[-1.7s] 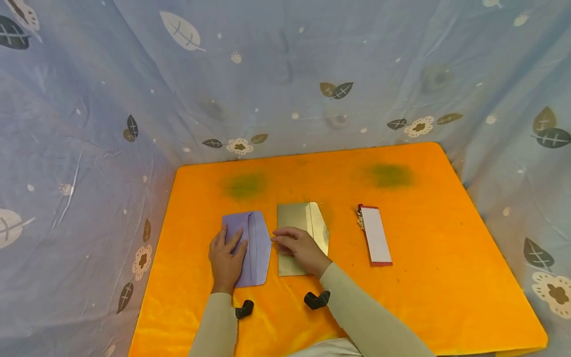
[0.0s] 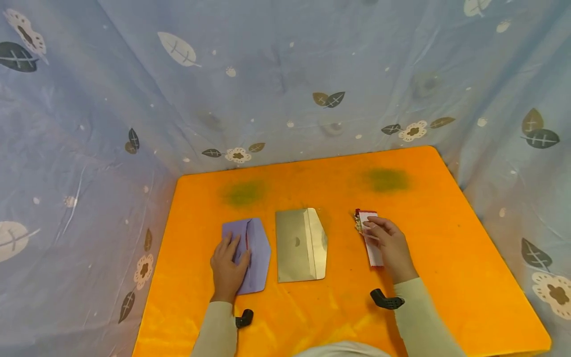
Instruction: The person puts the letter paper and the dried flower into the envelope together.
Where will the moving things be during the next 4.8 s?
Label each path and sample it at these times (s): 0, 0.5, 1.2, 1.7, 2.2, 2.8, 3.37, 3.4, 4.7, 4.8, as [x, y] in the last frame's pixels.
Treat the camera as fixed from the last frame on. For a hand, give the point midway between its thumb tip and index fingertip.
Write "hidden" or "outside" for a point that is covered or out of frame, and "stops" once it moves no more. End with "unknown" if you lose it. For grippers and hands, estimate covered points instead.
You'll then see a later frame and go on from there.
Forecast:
red-edged white letter paper: [374, 239] [374, 239] [374, 239] [369, 241] [361, 241] [356, 242] [353, 231] [353, 231] [325, 239] [325, 239]
left hand: [245, 245] [268, 241] [302, 240] stops
right hand: [371, 222] [393, 224] [393, 231] [387, 230] [379, 233] [369, 240] [367, 235] [367, 235] [339, 238] [338, 238]

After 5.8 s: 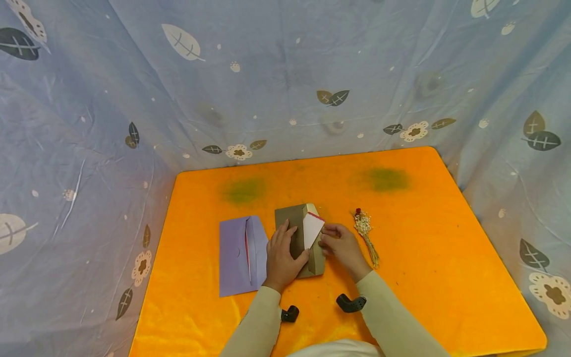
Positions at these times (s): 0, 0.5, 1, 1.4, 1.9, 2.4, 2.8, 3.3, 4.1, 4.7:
right hand: [325, 232] [310, 232] [302, 231] [300, 233] [307, 235] [322, 232] [333, 231] [351, 225] [384, 221] [368, 224]

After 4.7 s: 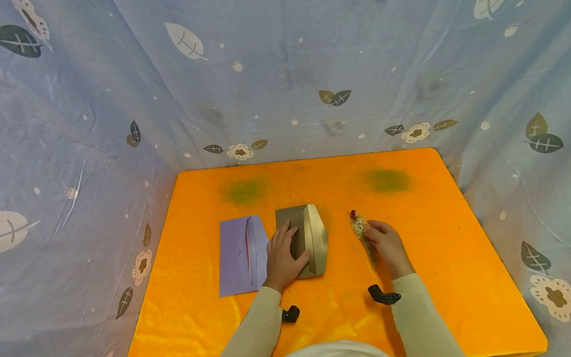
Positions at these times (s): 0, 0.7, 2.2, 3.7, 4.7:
dried flower sprig: [362, 236] [345, 240] [331, 230] [314, 232] [312, 233]
right hand: [369, 225] [351, 235] [339, 225] [322, 232] [320, 233]

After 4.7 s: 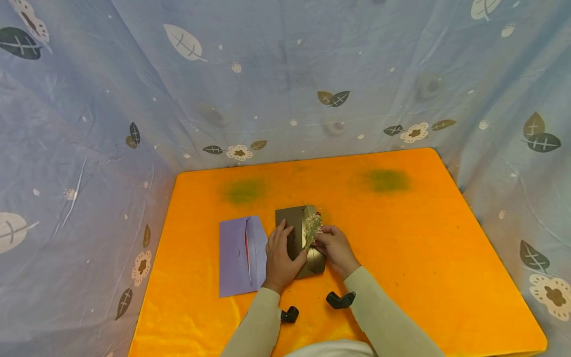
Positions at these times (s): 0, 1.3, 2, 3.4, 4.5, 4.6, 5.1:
right hand: [319, 233] [310, 234] [306, 236] [303, 235] stops

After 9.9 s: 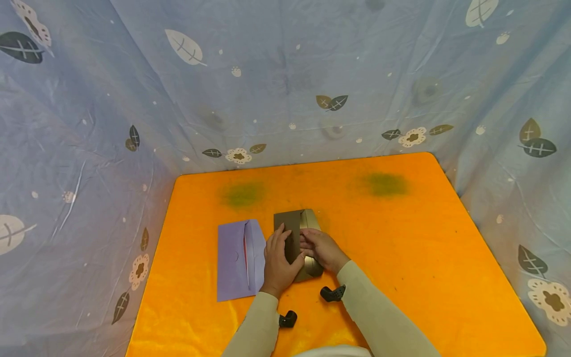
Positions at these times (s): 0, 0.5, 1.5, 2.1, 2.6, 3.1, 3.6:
right hand: [302, 233] [303, 230] [303, 230] [301, 235] [306, 237] [309, 242] [311, 244]

